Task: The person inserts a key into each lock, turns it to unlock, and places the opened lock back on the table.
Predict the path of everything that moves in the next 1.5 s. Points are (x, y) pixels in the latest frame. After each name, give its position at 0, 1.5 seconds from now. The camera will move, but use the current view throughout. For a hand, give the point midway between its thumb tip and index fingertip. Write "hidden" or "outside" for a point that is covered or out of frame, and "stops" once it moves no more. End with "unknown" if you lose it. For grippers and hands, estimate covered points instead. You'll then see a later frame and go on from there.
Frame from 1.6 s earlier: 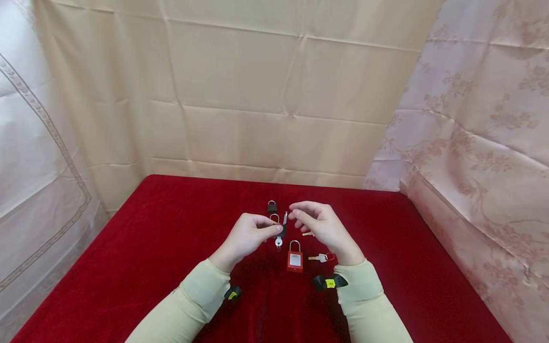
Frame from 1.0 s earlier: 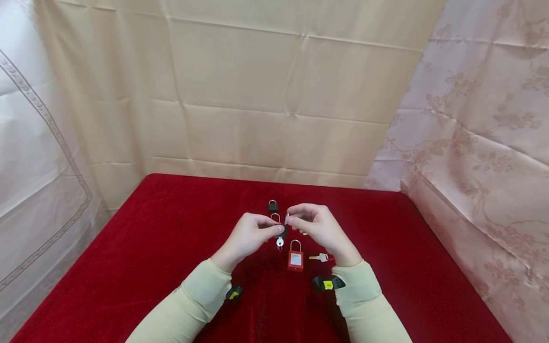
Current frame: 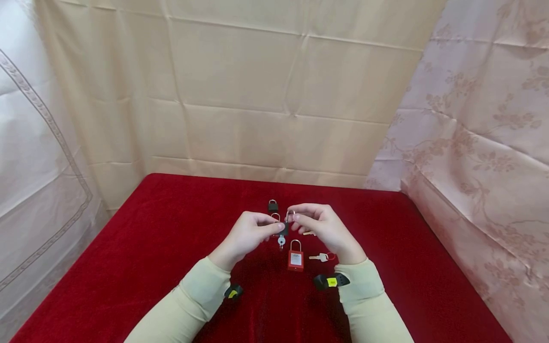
large black padlock: (285, 228) (271, 211)
round-headed key on metal ring: (281, 241) (267, 227)
left hand: (283, 227) (268, 213)
right hand: (292, 215) (303, 201)

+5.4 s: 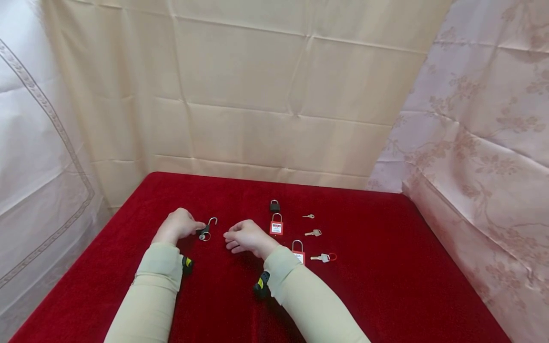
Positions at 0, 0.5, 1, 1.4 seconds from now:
left hand: (201, 230) (201, 224) (210, 205) (221, 198)
right hand: (226, 236) (226, 235) (246, 221) (267, 213)

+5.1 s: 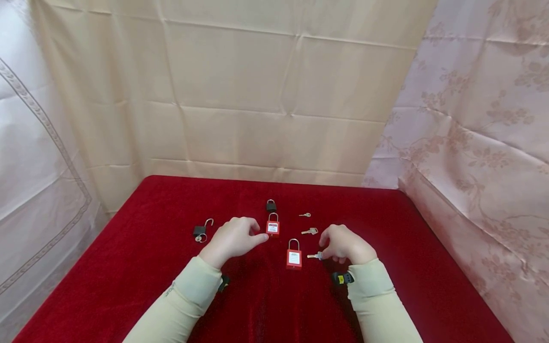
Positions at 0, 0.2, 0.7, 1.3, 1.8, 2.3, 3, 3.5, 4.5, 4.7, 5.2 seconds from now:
silver key with red ring: (318, 255) (318, 256) (318, 256) (319, 256) (318, 256) (315, 249) (313, 224) (313, 217) (323, 210) stops
left hand: (264, 235) (263, 237) (263, 239) (263, 241) (263, 242) (264, 241) (259, 225) (258, 221) (290, 243) (290, 250) (295, 257)
right hand: (321, 253) (321, 254) (320, 257) (322, 258) (321, 260) (320, 253) (313, 229) (313, 223) (322, 216) stops

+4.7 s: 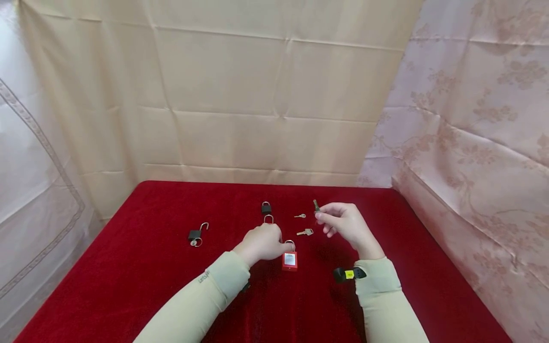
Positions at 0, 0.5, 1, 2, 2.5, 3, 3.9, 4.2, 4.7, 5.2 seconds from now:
red padlock with white label: (290, 260) (291, 260) (293, 260) (297, 262) (297, 258) (293, 240) (272, 221) (268, 219) stops
silver key with red ring: (317, 210) (318, 210) (320, 210) (323, 211) (323, 211) (322, 211) (322, 211) (322, 211) (316, 212) (299, 219)
left hand: (285, 251) (290, 258) (293, 258) (297, 259) (295, 256) (292, 238) (272, 217) (267, 215) (266, 215) (263, 213)
right hand: (317, 215) (319, 215) (320, 215) (322, 216) (322, 217) (323, 217) (322, 217) (322, 217) (316, 219) (298, 226)

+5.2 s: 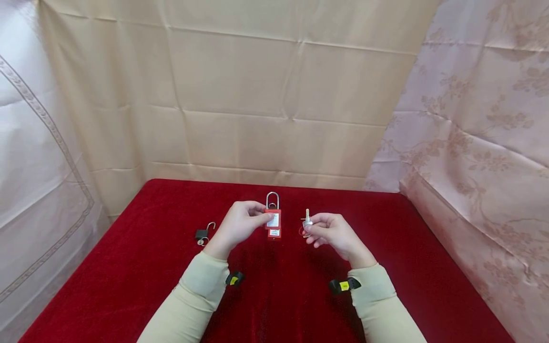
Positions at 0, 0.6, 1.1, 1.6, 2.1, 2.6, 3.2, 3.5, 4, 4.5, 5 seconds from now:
silver key with red ring: (307, 221) (285, 235) (272, 246) (273, 245) (274, 243) (273, 243) (275, 241) stops
right hand: (306, 228) (285, 242) (272, 253) (273, 251) (273, 249) (274, 249) (275, 247) (275, 247) stops

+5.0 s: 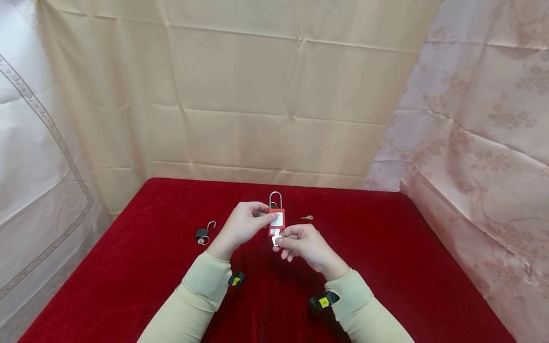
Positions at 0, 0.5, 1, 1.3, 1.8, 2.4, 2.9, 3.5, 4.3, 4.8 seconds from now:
silver key with red ring: (277, 238) (278, 237) (279, 234) (280, 232) (279, 228) (277, 225) (277, 225) (279, 225) (281, 229) (281, 229)
right hand: (277, 242) (277, 238) (279, 234) (280, 232) (282, 228) (282, 226) (281, 228) stops

